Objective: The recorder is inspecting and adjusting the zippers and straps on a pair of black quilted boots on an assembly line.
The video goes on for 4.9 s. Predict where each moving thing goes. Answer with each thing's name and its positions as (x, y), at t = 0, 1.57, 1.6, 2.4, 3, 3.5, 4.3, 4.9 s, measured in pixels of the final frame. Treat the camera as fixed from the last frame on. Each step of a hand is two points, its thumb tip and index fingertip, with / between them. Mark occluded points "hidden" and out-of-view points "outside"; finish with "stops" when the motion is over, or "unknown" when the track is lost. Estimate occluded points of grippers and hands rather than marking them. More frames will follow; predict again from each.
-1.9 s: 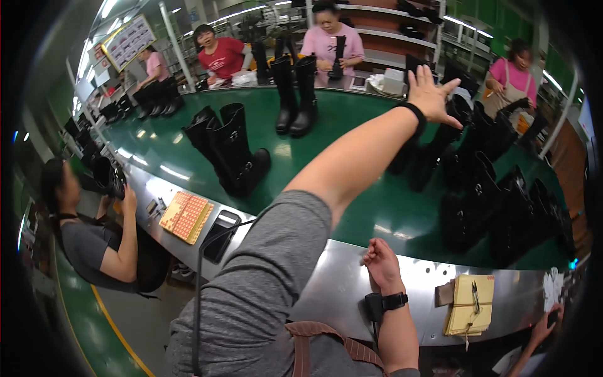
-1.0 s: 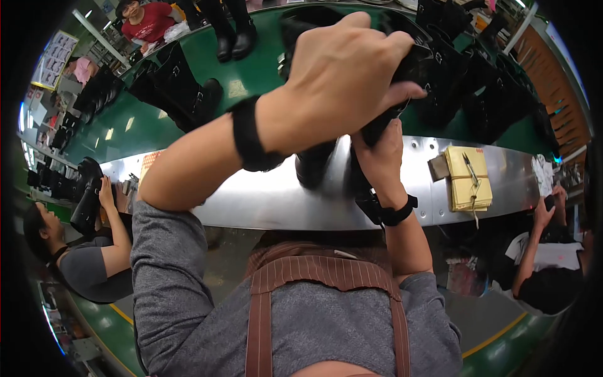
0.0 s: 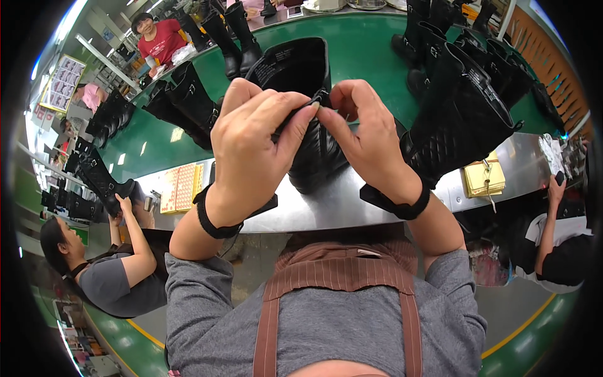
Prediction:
black quilted tall boot: (306, 118) (303, 120) (300, 120) (292, 124) (283, 127) (283, 127) (290, 120) (251, 113)
black quilted tall boot: (452, 123) (452, 123) (452, 123) (452, 123) (452, 123) (451, 128) (369, 106) (382, 102)
left hand: (309, 108)/(301, 100) (311, 159)/(259, 117) (315, 166)/(276, 121) (315, 186)/(302, 163) (307, 202)/(290, 209) (346, 216)/(326, 217) (330, 178)/(310, 156) (296, 138)/(302, 128)
right hand: (324, 114)/(333, 99) (339, 129)/(338, 119) (338, 131)/(338, 121) (322, 154)/(322, 173) (428, 180)/(464, 160) (408, 186)/(414, 167) (339, 178)/(368, 142) (343, 130)/(339, 123)

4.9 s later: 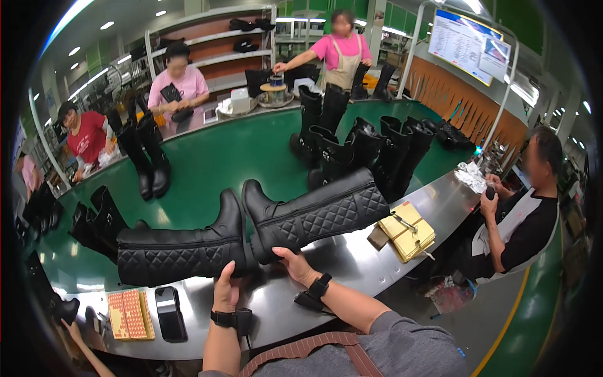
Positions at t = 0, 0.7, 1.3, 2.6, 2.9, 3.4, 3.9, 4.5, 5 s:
black quilted tall boot: (188, 250) (184, 257) (163, 257) (278, 315) (281, 286) (276, 302) (269, 318) (261, 323) (259, 321)
black quilted tall boot: (306, 217) (314, 218) (239, 263) (322, 284) (321, 253) (313, 280) (316, 294) (326, 295) (325, 290)
left hand: (233, 264)/(235, 251) (232, 266)/(231, 254) (232, 270)/(245, 264) (225, 261)/(248, 255) (227, 255)/(252, 251) (225, 261)/(248, 255) (221, 279)/(248, 269) (220, 279)/(249, 265) (216, 274)/(243, 260)
right hand: (274, 248)/(269, 240) (281, 254)/(279, 245) (286, 235)/(279, 233) (293, 243)/(274, 257) (304, 245)/(300, 231) (293, 256)/(294, 224) (288, 254)/(273, 202) (257, 207)/(257, 190) (286, 220)/(265, 222)

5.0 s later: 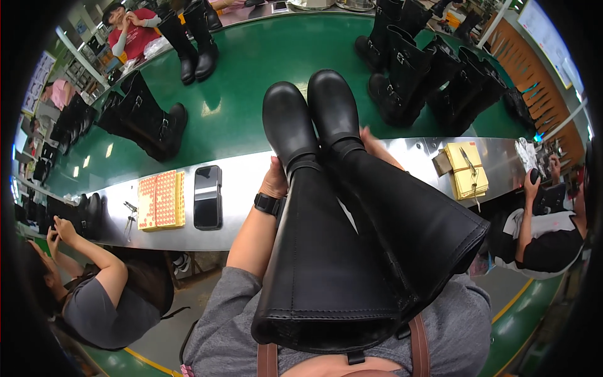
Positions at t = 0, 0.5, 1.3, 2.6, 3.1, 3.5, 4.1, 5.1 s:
black quilted tall boot: (311, 212) (271, 91) (263, 71) (276, 68) (384, 134) (388, 113) (376, 134) (380, 123)
black quilted tall boot: (391, 193) (319, 84) (317, 58) (335, 62) (410, 172) (415, 146) (412, 79) (321, 104)
left hand: (273, 153)/(304, 144) (260, 130)/(289, 119) (250, 132)/(272, 117) (259, 130)/(290, 120) (324, 152)/(344, 156) (290, 131)/(293, 125) (361, 190)/(331, 170) (362, 196)/(337, 164)
right hand: (368, 108)/(342, 106) (350, 121)/(330, 120) (352, 113)/(332, 112) (351, 126)/(332, 118) (373, 168)/(375, 122) (368, 168)/(372, 145) (390, 176)/(400, 134) (360, 242)/(367, 188)

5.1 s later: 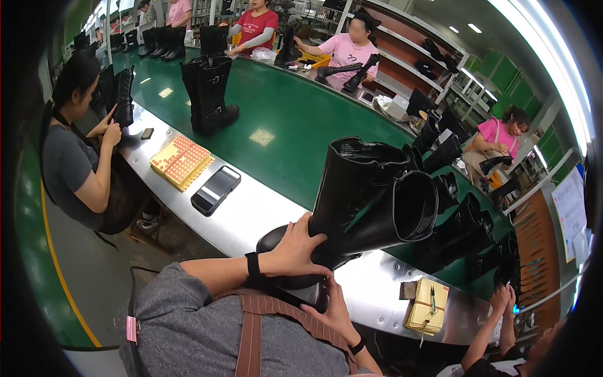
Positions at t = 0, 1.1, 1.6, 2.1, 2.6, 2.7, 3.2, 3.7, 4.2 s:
black quilted tall boot: (377, 226) (345, 120) (355, 104) stops
black quilted tall boot: (344, 188) (329, 96) stops
left hand: (328, 272)/(326, 237) (343, 122)/(327, 119) (342, 139)/(333, 122) (326, 221)/(340, 174) (304, 245)/(308, 223) (322, 220)/(323, 224) (332, 222)/(343, 230) stops
right hand: (302, 308)/(335, 271) (367, 262)/(365, 257) (364, 270)/(363, 266) (364, 262)/(361, 258) (338, 265)/(334, 246) (339, 249)/(329, 239) (335, 228)/(325, 229) (332, 230)/(324, 229) (329, 232)/(323, 229)

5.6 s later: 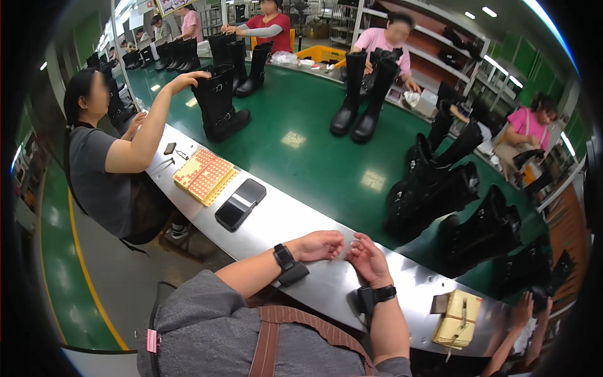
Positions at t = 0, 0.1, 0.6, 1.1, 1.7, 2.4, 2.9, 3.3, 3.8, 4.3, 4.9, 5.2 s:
pair of black buckled boots: (426, 193) (426, 193) (426, 193) (426, 193) (426, 193) (421, 191) (403, 171) (309, 113) (295, 127) (290, 112) stops
black quilted tall boot: (438, 127) (438, 127) (438, 127) (438, 127) (438, 127) (438, 127) (438, 127) (438, 127) (438, 127) (438, 127) (415, 146) (410, 171)
black quilted tall boot: (464, 144) (464, 144) (464, 144) (464, 144) (464, 144) (464, 144) (464, 144) (464, 144) (464, 144) (464, 144) (430, 154) (430, 181)
left hand: (342, 234)/(343, 243) (339, 230)/(343, 239) (339, 225)/(351, 234) (340, 226)/(351, 236) (340, 228)/(351, 237) (405, 234)/(399, 202) (399, 177)/(388, 174) (312, 124)/(307, 117) (305, 144)/(290, 133) (430, 138)/(437, 110) (439, 133)/(432, 118) (446, 139)/(438, 130)
right hand: (364, 239)/(356, 234) (364, 238)/(357, 233) (364, 235)/(358, 229) (364, 236)/(358, 231) (364, 238)/(358, 232) (362, 236)/(355, 233) (359, 240)/(353, 236) (360, 240)/(353, 236) (360, 240)/(352, 236) (354, 240)/(347, 237) (351, 242)/(344, 239) (373, 231)/(420, 215)

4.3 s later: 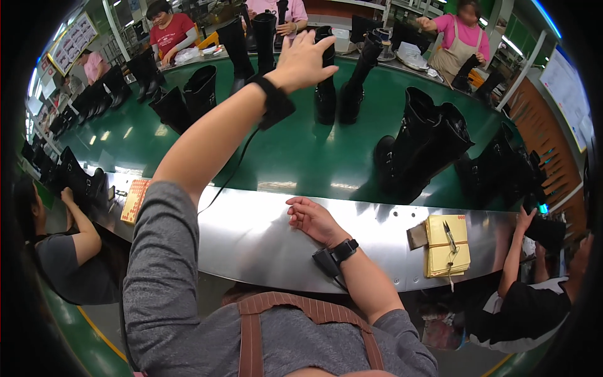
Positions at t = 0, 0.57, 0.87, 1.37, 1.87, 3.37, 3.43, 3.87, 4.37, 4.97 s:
black quilted tall boot: (325, 85) (325, 86) (305, 114) (251, 249) (219, 235) (238, 191) (246, 194) (254, 231) (359, 267) (282, 163)
black quilted tall boot: (358, 80) (347, 88) (334, 115) (384, 194) (418, 226) (397, 232) (395, 234) (301, 245) (359, 171) (342, 169)
left hand: (333, 70)/(332, 40) (350, 63)/(338, 51) (336, 63)/(325, 58) (252, 224)/(282, 191) unknown
right hand: (296, 205)/(288, 204) (294, 207)/(286, 207) (302, 190)/(348, 155) (378, 211)/(380, 202) (406, 267)/(440, 262) (332, 243)/(344, 226) (318, 238)/(334, 220) (309, 254)/(320, 208) (338, 216)/(344, 182) (344, 211)/(318, 205)

